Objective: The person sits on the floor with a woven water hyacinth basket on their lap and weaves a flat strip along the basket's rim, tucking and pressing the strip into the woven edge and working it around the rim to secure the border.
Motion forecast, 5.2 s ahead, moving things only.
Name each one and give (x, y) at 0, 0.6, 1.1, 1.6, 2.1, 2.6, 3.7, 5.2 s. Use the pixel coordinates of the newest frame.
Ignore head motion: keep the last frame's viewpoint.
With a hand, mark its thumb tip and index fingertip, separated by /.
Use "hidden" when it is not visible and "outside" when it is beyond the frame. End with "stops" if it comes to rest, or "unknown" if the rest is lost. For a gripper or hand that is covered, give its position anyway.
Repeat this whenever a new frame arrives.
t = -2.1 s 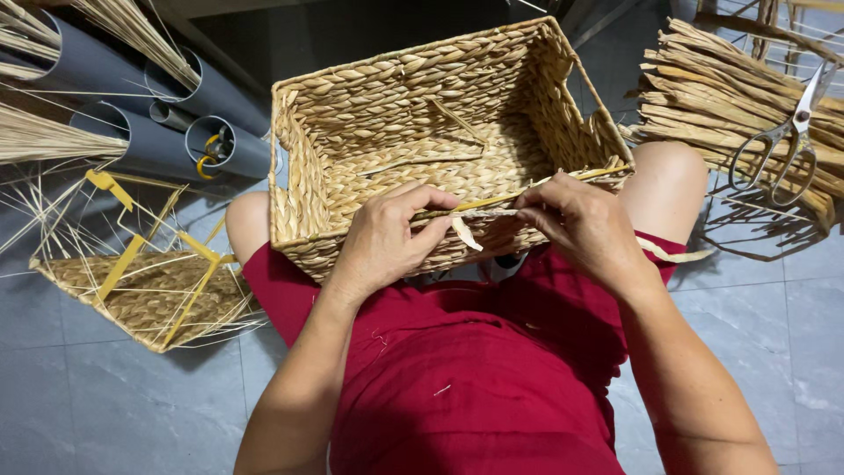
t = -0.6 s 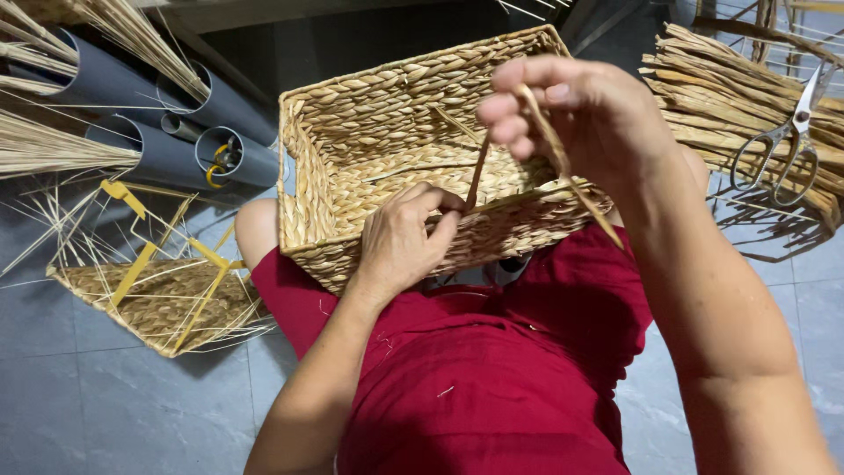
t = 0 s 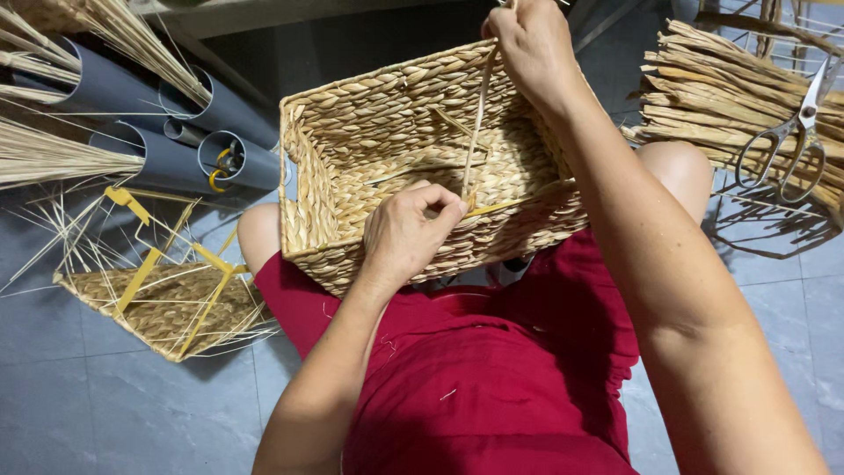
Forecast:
flat water hyacinth strip: (491, 59) (512, 76) (506, 105) (512, 72) (501, 84) (501, 110) (462, 140) (595, 254)
left hand: (464, 206)/(454, 211) (460, 203)/(455, 199) (460, 199)/(452, 195) (455, 199)/(448, 195) (456, 199)/(445, 198) (453, 227)/(443, 216) (458, 203)/(448, 207) (455, 229)/(455, 218)
right hand: outside/(469, 10) outside (467, 171)/(426, 144) outside/(517, 6) (450, 101)/(448, 112) (442, 129)/(443, 133) (486, 195)/(490, 172) (578, 271)/(558, 271)

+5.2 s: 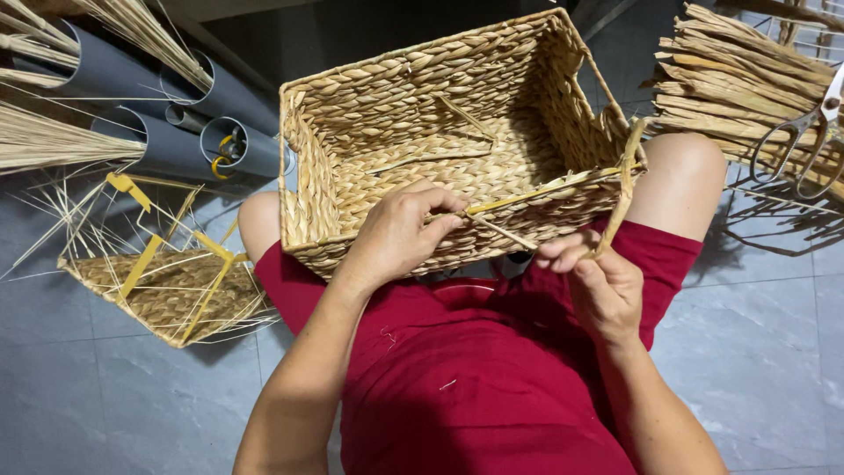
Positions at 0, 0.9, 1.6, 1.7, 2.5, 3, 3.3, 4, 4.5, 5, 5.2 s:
flat water hyacinth strip: (600, 248) (662, 203) (526, 58) (537, 49) (521, 87) (519, 93) (516, 90) (506, 101) (494, 110) (486, 127) (482, 144)
left hand: (458, 220)/(458, 210) (468, 199)/(465, 199) (467, 198)/(457, 197) (468, 197)/(458, 197) (471, 211)/(457, 199) (476, 189)/(457, 202) (475, 210)/(459, 200) (470, 220)/(451, 195) (468, 221)/(450, 191) (460, 200)/(456, 198) (463, 192)/(456, 196)
right hand: (582, 265)/(562, 265) (639, 213)/(614, 214) outside outside (497, 51)/(490, 91) (507, 45)/(491, 78) (507, 48)/(490, 73) (486, 61)/(476, 95) (468, 76)/(465, 113) (508, 150)/(502, 126) (490, 234)/(486, 216)

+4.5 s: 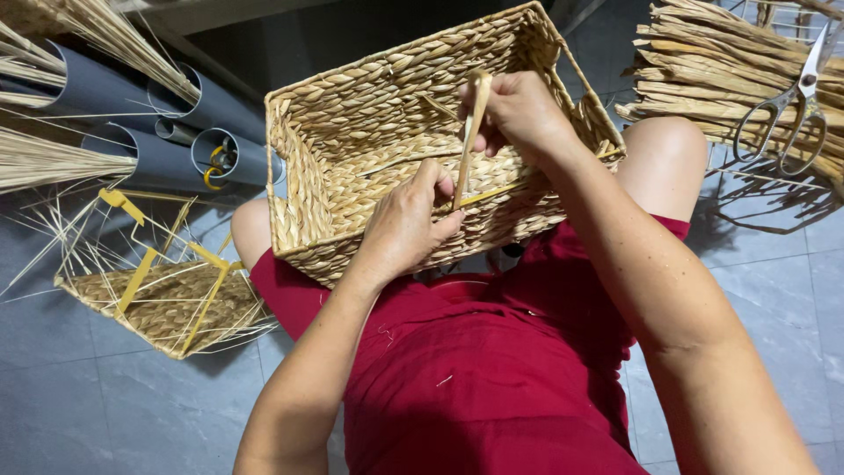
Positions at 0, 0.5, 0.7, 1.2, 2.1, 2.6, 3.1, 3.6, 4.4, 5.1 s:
flat water hyacinth strip: (479, 106) (473, 123) (470, 140) (539, 351) (484, 87) (483, 89) (482, 90) (472, 104) (482, 100) (475, 112)
left hand: (460, 216)/(440, 188) (451, 196)/(447, 195) (454, 188)/(447, 193) (459, 192)/(451, 195) (459, 210)/(452, 197) (468, 212)/(454, 201) (464, 209)/(450, 201) (463, 212)/(447, 190) (466, 213)/(450, 201) (464, 217)/(446, 189)
right hand: (451, 72)/(451, 110) (495, 144)/(488, 120) (483, 228)/(477, 210) (566, 375)/(550, 378) (491, 69)/(486, 64) unknown

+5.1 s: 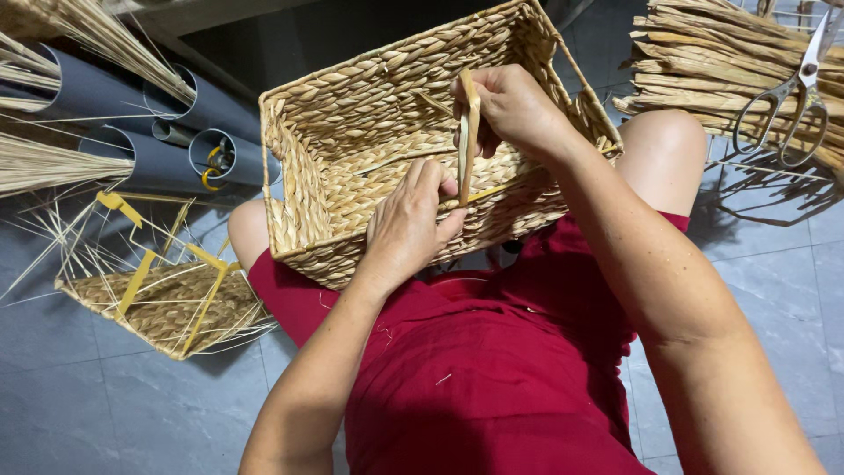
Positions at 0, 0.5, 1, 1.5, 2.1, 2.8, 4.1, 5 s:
flat water hyacinth strip: (471, 108) (466, 133) (458, 141) (564, 283) (652, 280) (662, 241) (491, 48) (473, 103)
left hand: (462, 214)/(443, 186) (463, 197)/(451, 192) (459, 187)/(446, 189) (463, 186)/(447, 192) (459, 216)/(463, 200) (466, 203)/(459, 194) (467, 183)/(460, 181) (471, 200)/(456, 192)
right hand: (445, 71)/(449, 109) (453, 105)/(459, 121) (480, 228)/(483, 220) (513, 255)/(496, 229) (593, 266)/(547, 275) (663, 254)/(620, 255) outside (457, 102)/(456, 119)

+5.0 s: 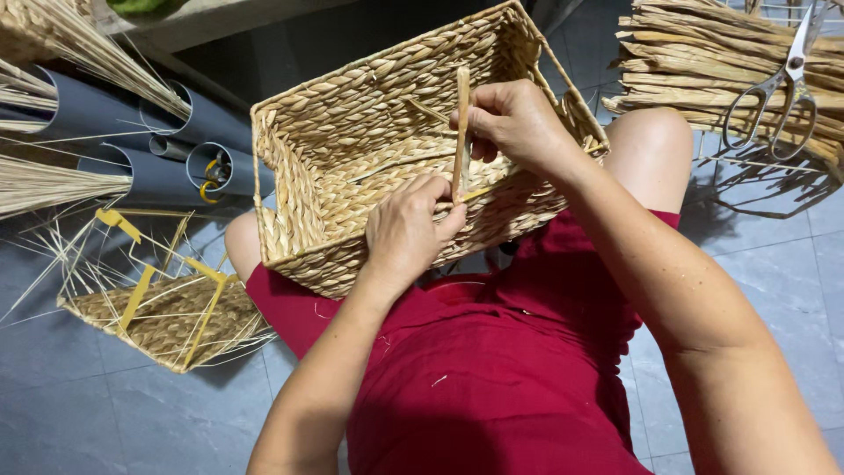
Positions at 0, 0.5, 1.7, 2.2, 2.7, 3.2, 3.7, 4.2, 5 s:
flat water hyacinth strip: (463, 108) (452, 118) (442, 139) (570, 293) (615, 217) (597, 300) (449, 63) (492, 82) (462, 129)
left hand: (465, 204)/(450, 197) (460, 210)/(437, 193) (456, 193)/(445, 194) (457, 196)/(448, 201) (456, 201)/(454, 192) (449, 210)/(468, 194) (463, 188)/(457, 191) (482, 199)/(463, 197) (475, 206)/(450, 192)
right hand: (447, 108)/(448, 124) (429, 124)/(437, 140) (481, 218)/(476, 199) (688, 328)/(679, 341) (557, 223)/(540, 226) (513, 281)/(501, 274) (422, 15)/outside (500, 47)/(492, 48) (456, 110)/(456, 125)

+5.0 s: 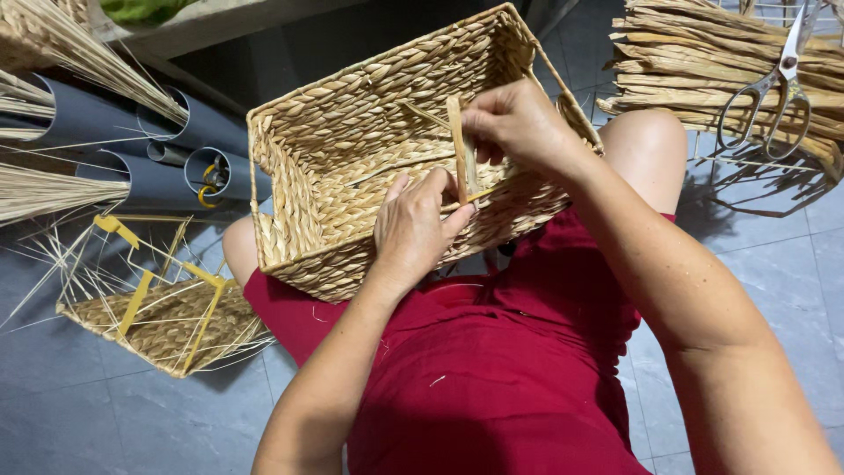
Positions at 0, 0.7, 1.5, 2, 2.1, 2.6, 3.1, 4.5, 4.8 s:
flat water hyacinth strip: (458, 132) (462, 168) (614, 224) (557, 257) (488, 154) (473, 80) (469, 128) (533, 269) (499, 266)
left hand: (472, 208)/(446, 194) (459, 194)/(452, 198) (453, 200)/(446, 197) (465, 210)/(472, 190) (468, 209)/(471, 193) (473, 198)/(456, 190) (471, 204)/(455, 195) (472, 186)/(460, 189) (473, 185)/(461, 191)
right hand: (451, 113)/(452, 128) (492, 224)/(493, 212) (552, 219)/(541, 212) (502, 235)/(480, 232) (498, 158)/(474, 155) (464, 46)/(447, 24) (453, 93)/(447, 111) (665, 285)/(640, 301) (496, 237)/(475, 220)

